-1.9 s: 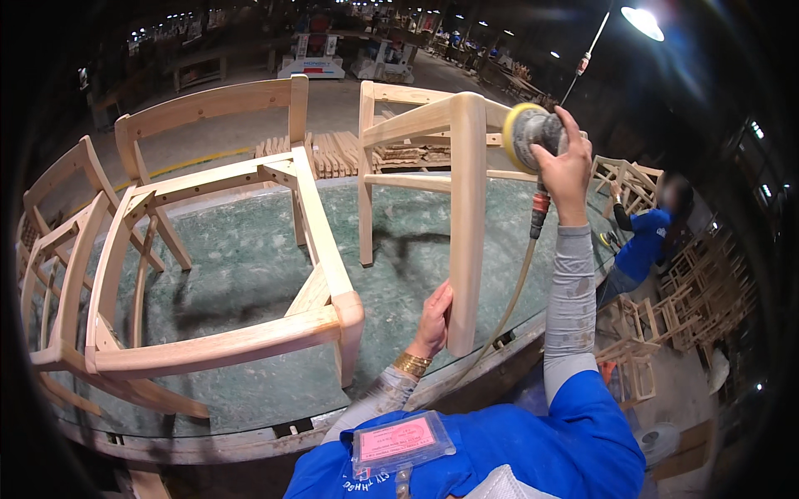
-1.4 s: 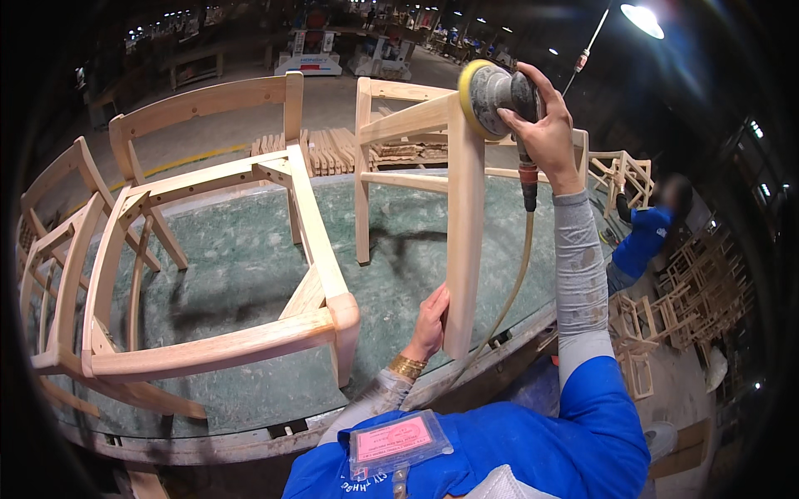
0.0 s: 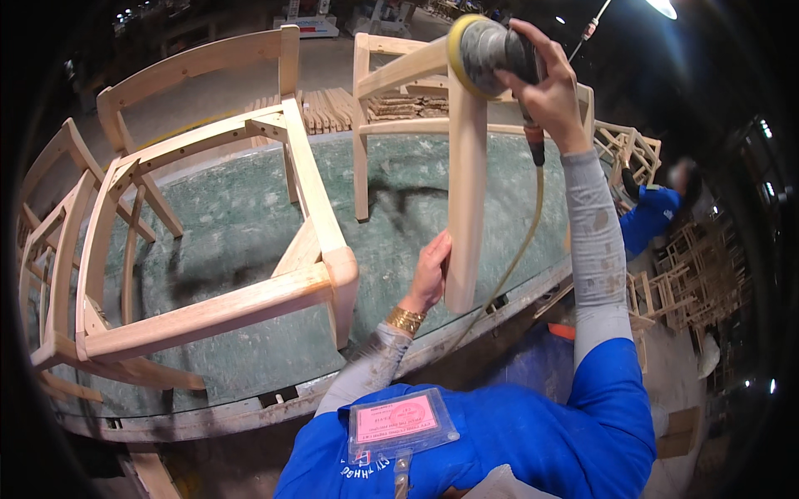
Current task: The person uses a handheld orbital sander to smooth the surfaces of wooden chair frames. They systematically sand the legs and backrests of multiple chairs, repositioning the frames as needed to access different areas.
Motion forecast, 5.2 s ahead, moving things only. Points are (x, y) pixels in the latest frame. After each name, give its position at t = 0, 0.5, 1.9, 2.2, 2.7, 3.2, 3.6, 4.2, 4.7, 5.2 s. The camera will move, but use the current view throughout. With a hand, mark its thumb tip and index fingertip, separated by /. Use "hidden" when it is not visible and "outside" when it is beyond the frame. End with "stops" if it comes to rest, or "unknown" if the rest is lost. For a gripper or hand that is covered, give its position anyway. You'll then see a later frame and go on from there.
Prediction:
orbital sander with yellow pad: (492, 56) (486, 132) (532, 225) (512, 253) (514, 268) (509, 260) (510, 247) (513, 143) (497, 109) (487, 100)
wooden chair frame: (456, 125) (458, 110) (465, 116) (469, 113) (471, 118) (471, 119) (467, 116) stops
left hand: (449, 236)/(462, 224) (445, 211)/(460, 197) (442, 201)/(458, 198) (440, 204)/(457, 201) (440, 206)/(457, 203) (440, 206)/(455, 200) (447, 209)/(462, 203) (451, 215)/(467, 207) (457, 226)/(472, 218) (460, 230)/(474, 222)
right hand: (504, 70)/(519, 25) (499, 147)/(512, 101) (509, 245)/(536, 205) (488, 285)/(511, 247) (489, 294)/(511, 257) (488, 294)/(510, 257) (493, 282)/(516, 243) (495, 171)/(523, 123) (502, 141)/(520, 88) (504, 134)/(517, 76)

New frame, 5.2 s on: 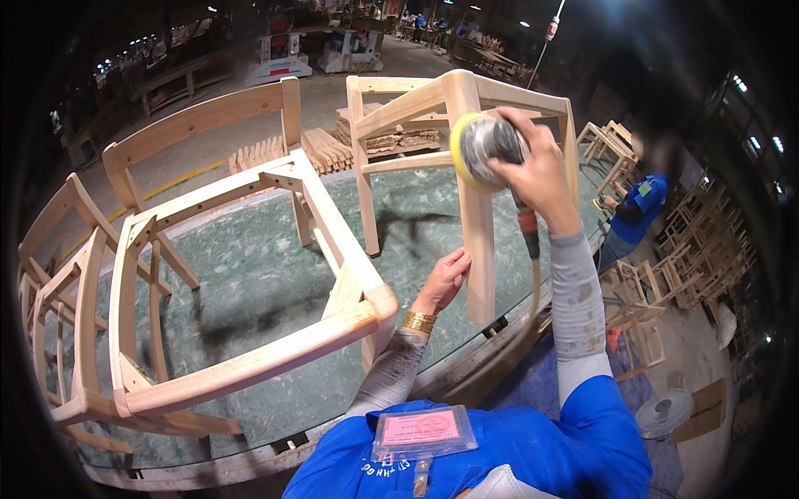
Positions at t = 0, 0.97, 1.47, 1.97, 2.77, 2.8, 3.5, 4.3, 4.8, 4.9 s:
orbital sander with yellow pad: (487, 151) (434, 305) (502, 263) (502, 263) (502, 263) (502, 263) (507, 195) (512, 152) stops
wooden chair frame: (456, 143) (486, 161) (498, 168) (505, 156) (501, 154) (498, 151) (494, 141) (508, 140) stops
left hand: (468, 254)/(479, 244) (489, 294)/(463, 276) (494, 299)/(478, 279) (490, 226)/(473, 208) (465, 239)/(442, 225) (456, 257)/(434, 246) (493, 206)/(477, 193) (502, 154)/(493, 140) stops
right hand: (496, 165)/(501, 112) (453, 300)/(455, 279) (569, 220)/(574, 219) (510, 253)/(523, 234) (575, 194)/(580, 187) (573, 191)/(577, 187) (575, 206)/(579, 201) (576, 218)/(581, 210) (577, 215)/(581, 205) (578, 216)/(581, 203)

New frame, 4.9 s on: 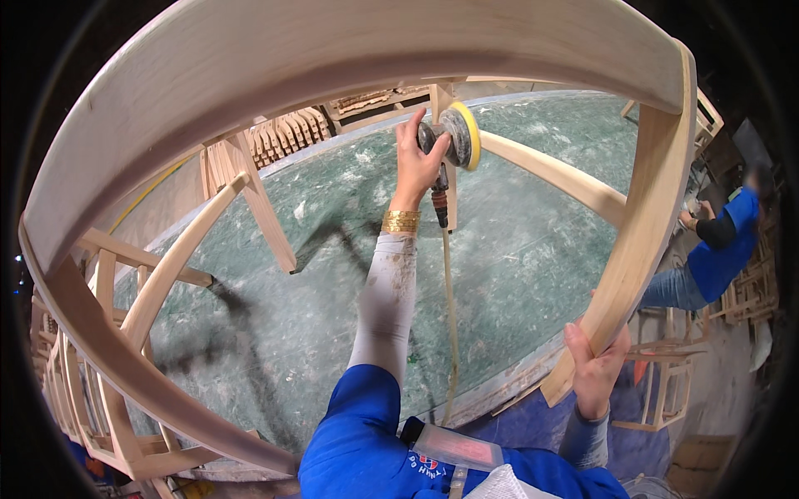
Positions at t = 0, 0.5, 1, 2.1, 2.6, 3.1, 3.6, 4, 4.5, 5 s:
orbital sander with yellow pad: (451, 137) (347, 328) (293, 387) stops
wooden chair frame: (375, 125) (345, 132) (330, 162) (540, 146) (542, 181) stops
wooden chair frame: (122, 356) (122, 356) (122, 356) (122, 356) (122, 356) (129, 358) (117, 373) (111, 368) (116, 283) (119, 281)
left hand: (445, 137)/(422, 109) (345, 321)/(329, 301) (255, 391)/(253, 371) (487, 356)/(480, 330) unknown
right hand: (571, 329)/(594, 293) (569, 310)/(589, 288) (575, 292)/(591, 270) (670, 197)/(667, 180) (215, 371)/(215, 347) (163, 285)/(170, 290) (186, 282)/(185, 289) (131, 365)/(136, 353) (202, 411)/(193, 388) (281, 395)/(283, 368)

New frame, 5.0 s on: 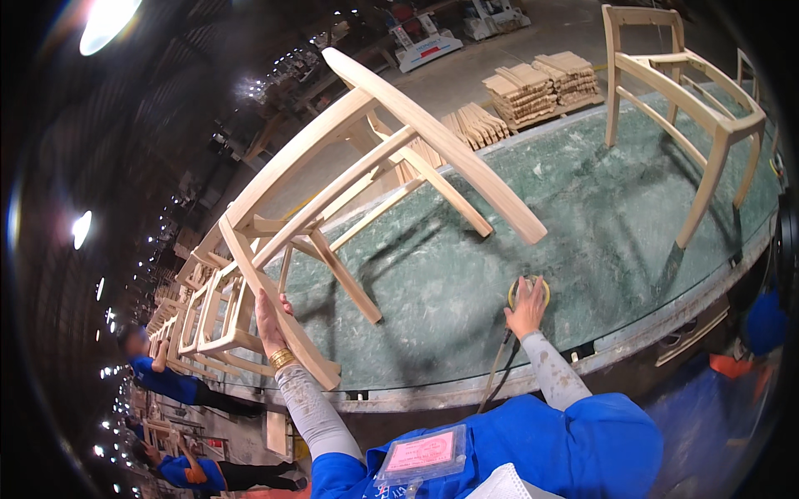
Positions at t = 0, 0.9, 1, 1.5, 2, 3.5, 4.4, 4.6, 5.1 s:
orbital sander with yellow pad: (527, 294) (524, 292) (524, 293) (524, 293) (572, 296) (578, 290) (460, 356) (456, 354) (462, 358)
wooden chair frame: (368, 200) (356, 203) (353, 206) (365, 205) (364, 197) (370, 199) (346, 210) (339, 217) (325, 227)
left hand: (258, 286)/(271, 289) (260, 289)/(272, 290) (260, 290)/(272, 292) (257, 291)/(272, 291) (256, 292)/(270, 292) (261, 301)/(280, 293) (255, 304)/(293, 276) (256, 300)/(295, 277) (256, 292)/(292, 273)
right hand: (509, 309)/(522, 277) (526, 293)/(524, 268) (525, 292)/(524, 270) (523, 294)/(523, 269) (576, 304)/(584, 268) (595, 309)/(587, 267) (467, 360)/(452, 335) (464, 357)/(452, 332) (395, 335)/(400, 323)

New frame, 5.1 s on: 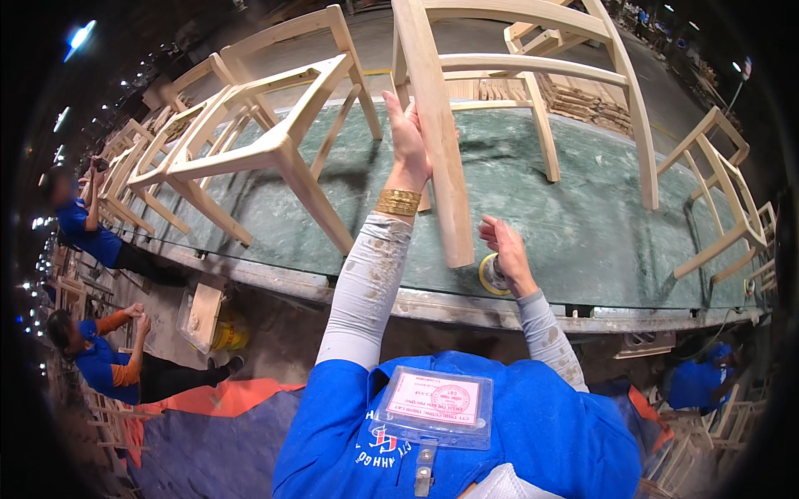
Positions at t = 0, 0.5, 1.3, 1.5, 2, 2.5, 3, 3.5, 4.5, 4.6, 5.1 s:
orbital sander with yellow pad: (497, 273) (497, 273) (497, 273) (497, 273) (498, 275) (517, 234) (644, 36) (659, 50) (663, 63) (659, 67) (633, 71)
wooden chair frame: (518, 81) (512, 84) (536, 98) (543, 88) (543, 91) (541, 100) (531, 101) (520, 93) stops
left hand: (377, 94)/(443, 99) (405, 134)/(426, 141) (433, 168)/(430, 171) (416, 149)/(407, 137) (424, 126)/(409, 94) (418, 142)/(400, 105) (408, 153)/(388, 115) (401, 157)/(382, 120) (396, 162)/(380, 124) stops
right hand: (493, 223)/(486, 215) (456, 243)/(467, 217) (596, 305)/(612, 295) (622, 264)/(626, 254) (487, 275)/(503, 246) (523, 242)/(544, 212) (625, 23)/(636, 2) (640, 38)/(656, 24) (630, 70)/(676, 53) (623, 75)/(673, 60) (605, 89)/(655, 80)

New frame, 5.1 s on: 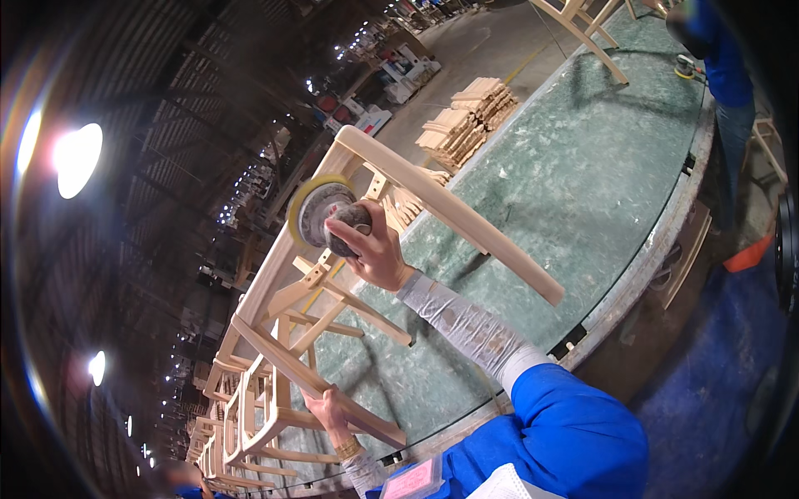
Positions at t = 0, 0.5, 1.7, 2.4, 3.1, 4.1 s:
orbital sander with yellow pad: (330, 217) (314, 294) (593, 329) (544, 360) (500, 379) (307, 383)
wooden chair frame: (360, 268) (369, 256) (370, 257) (347, 266) (328, 287) (306, 301)
left hand: (329, 390)/(307, 375) (332, 391)/(310, 375) (328, 370)/(311, 358) (315, 368)/(339, 358) (330, 360)/(336, 349) (348, 369)/(350, 344)
right hand: (345, 245)/(328, 216) (333, 309)/(325, 257) (597, 343)/(613, 287) (550, 370)/(545, 324) (508, 386)/(491, 346) (330, 388)/(288, 367)

